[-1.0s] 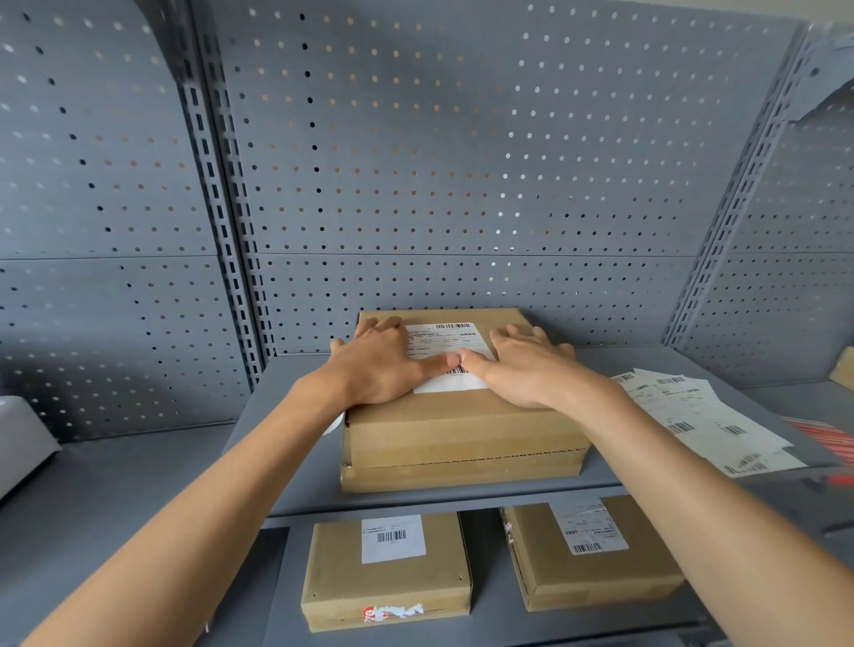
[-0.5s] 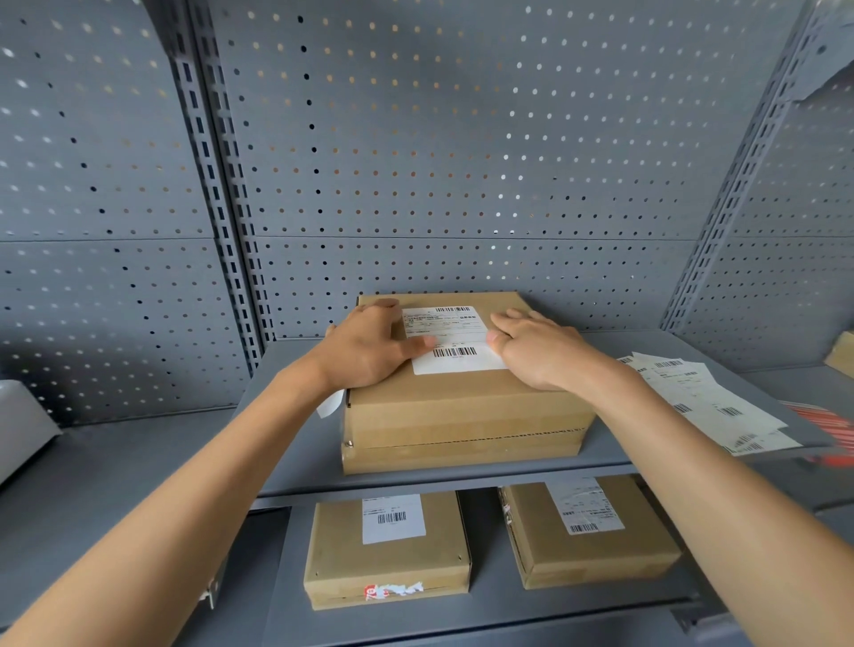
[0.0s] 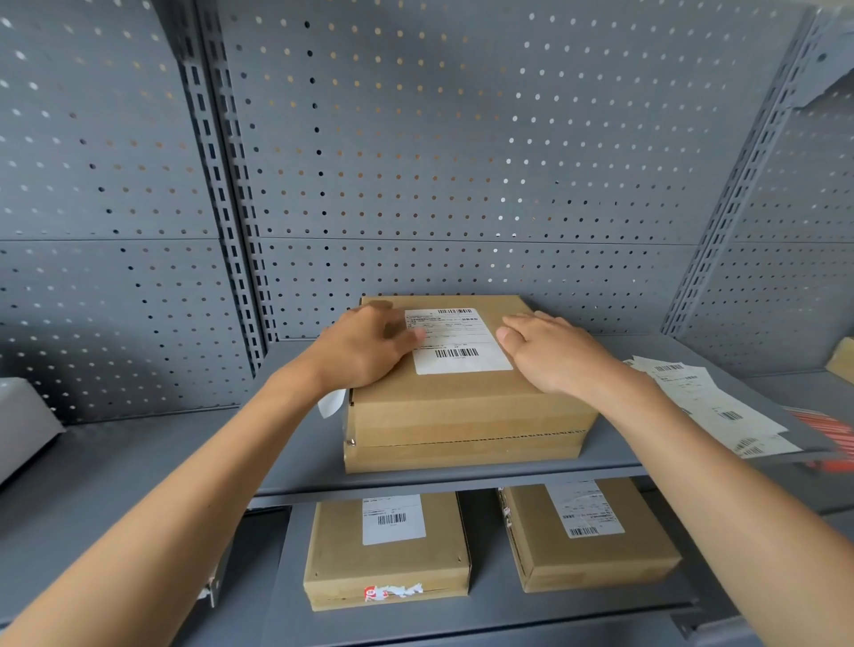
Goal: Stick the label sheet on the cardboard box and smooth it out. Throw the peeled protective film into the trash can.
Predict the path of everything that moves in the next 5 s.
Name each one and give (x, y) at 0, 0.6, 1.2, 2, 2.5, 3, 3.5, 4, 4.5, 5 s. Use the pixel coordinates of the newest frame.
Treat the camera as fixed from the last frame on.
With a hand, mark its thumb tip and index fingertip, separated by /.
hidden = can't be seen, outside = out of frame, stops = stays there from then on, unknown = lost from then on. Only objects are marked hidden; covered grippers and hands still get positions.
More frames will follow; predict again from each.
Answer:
curled white protective film: (331, 402) (331, 402) (331, 402) (331, 402) (331, 402) (331, 402) (331, 402) (331, 402) (319, 363) (317, 362)
left hand: (425, 328)/(414, 357) (465, 350)/(423, 330) (437, 356)/(424, 328) (448, 358)/(418, 287) (437, 364)/(407, 293) (433, 361)/(406, 298) (385, 338)/(373, 300) (339, 365)/(325, 352) (331, 378)/(316, 361) (312, 384)/(306, 392)
right hand: (503, 324)/(503, 316) (478, 341)/(500, 322) (508, 341)/(509, 317) (479, 349)/(486, 324) (508, 350)/(514, 322) (513, 350)/(516, 327) (487, 342)/(478, 314) (461, 337)/(452, 313) (462, 335)/(448, 315) (448, 337)/(433, 315)

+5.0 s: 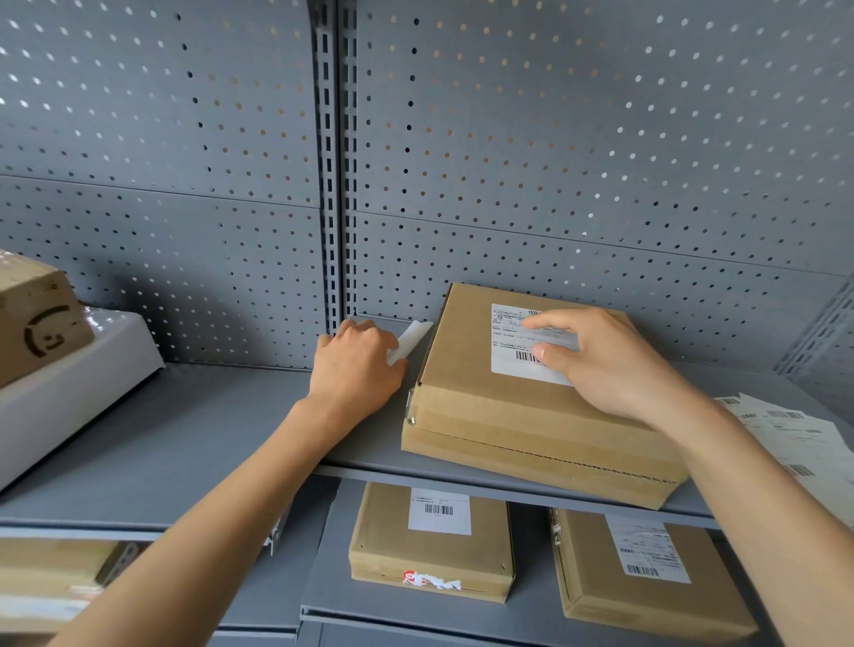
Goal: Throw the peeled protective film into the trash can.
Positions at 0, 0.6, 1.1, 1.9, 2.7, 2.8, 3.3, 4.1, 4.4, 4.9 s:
curled white protective film: (406, 344) (424, 287) (551, 260) (674, 296) (217, 323) outside hidden outside outside outside
left hand: (388, 364)/(383, 371) (384, 297)/(394, 295) (488, 263)/(498, 249) (570, 284)/(577, 267) (115, 337)/(122, 302) outside unknown
right hand: (540, 340)/(525, 314) (539, 335)/(531, 303) (581, 298)/(608, 211) (662, 298)/(651, 278) (272, 298)/(249, 272) (121, 328)/(98, 295) outside outside outside outside

